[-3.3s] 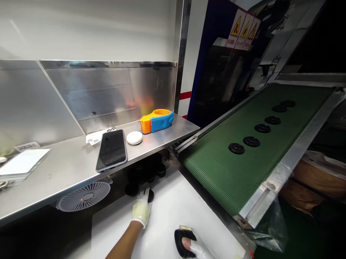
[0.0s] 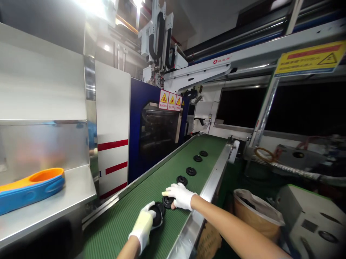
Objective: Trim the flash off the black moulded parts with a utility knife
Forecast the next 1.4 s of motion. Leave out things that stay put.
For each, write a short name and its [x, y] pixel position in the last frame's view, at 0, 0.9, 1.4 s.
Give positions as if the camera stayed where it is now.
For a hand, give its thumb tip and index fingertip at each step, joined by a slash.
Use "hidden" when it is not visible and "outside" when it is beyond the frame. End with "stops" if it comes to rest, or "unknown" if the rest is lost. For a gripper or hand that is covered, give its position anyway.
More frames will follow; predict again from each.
stack of black moulded discs: [157, 215] [166, 207] [158, 205]
black moulded disc: [169, 201] [173, 190] [173, 190]
black moulded disc: hidden [181, 188] [171, 188]
left hand: [157, 214]/[155, 202] [167, 206]/[164, 195] [160, 204]/[158, 194]
right hand: [172, 207]/[163, 195] [181, 198]/[173, 185] [180, 199]/[165, 180]

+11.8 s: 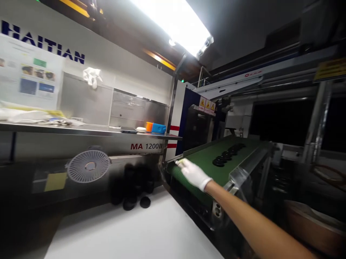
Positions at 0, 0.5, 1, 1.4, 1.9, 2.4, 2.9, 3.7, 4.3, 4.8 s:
utility knife: [179, 163] [215, 156] [133, 242] outside hidden outside outside outside outside hidden
right hand: [184, 170]/[184, 170] [213, 161]/[216, 161] [140, 244]/[139, 254] outside unknown

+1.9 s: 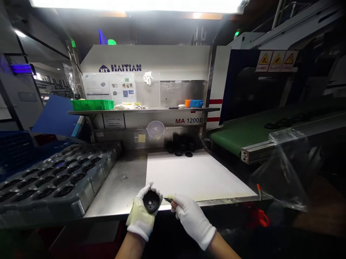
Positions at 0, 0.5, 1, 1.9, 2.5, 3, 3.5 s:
utility knife: [169, 200] [162, 179] [161, 185] [163, 184] [162, 186] [159, 192] [159, 192]
black moulded disc: [151, 201] [155, 179] [156, 179] [156, 181] stops
left hand: [151, 186]/[151, 182] [158, 173]/[155, 167] [154, 171]/[154, 168] [155, 172]/[156, 169] [153, 176]/[155, 172] [153, 177]/[152, 172] [154, 172]/[154, 172]
right hand: [172, 200]/[171, 210] [163, 180]/[161, 181] [162, 184]/[161, 188] [164, 185]/[163, 188] [164, 188]/[162, 192] [160, 191]/[158, 195] [162, 192]/[160, 197]

